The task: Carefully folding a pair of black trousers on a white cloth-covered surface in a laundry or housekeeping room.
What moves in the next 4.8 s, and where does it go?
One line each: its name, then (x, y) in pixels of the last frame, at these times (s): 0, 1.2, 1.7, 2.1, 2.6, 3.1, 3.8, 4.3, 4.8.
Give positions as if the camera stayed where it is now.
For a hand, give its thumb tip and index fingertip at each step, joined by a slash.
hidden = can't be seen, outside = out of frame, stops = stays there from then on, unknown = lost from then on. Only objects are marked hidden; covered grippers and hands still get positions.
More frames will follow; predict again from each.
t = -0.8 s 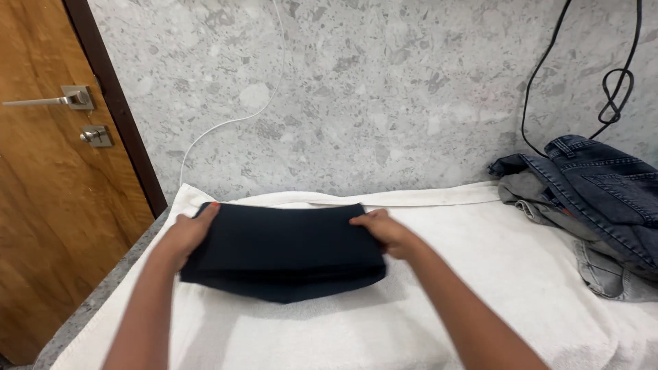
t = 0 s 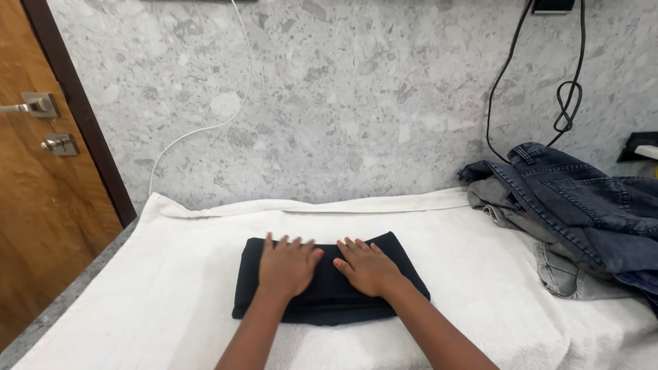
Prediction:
folded black trousers: (327, 279) (328, 267) (328, 267) (328, 267) (326, 264) (330, 265) (332, 264) (334, 262) (329, 268)
left hand: (321, 256)/(314, 241) (310, 292)/(313, 291) (312, 311)/(303, 311) (302, 294)/(298, 296) (301, 292)/(303, 286) (307, 294)/(299, 292) (307, 295)/(299, 295) (306, 292)/(319, 271) (306, 243)/(300, 233)

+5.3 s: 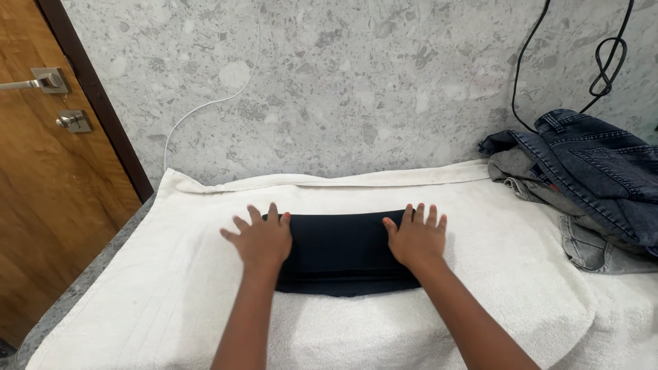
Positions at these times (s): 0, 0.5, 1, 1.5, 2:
left hand: (287, 216)/(277, 207) (341, 258)/(331, 225) (317, 232)/(297, 208) (346, 229)/(332, 220) (425, 265)/(425, 243)
right hand: (383, 222)/(404, 204) (359, 245)/(366, 221) (431, 221)/(424, 212) (447, 207)/(439, 202) (445, 231)/(442, 221)

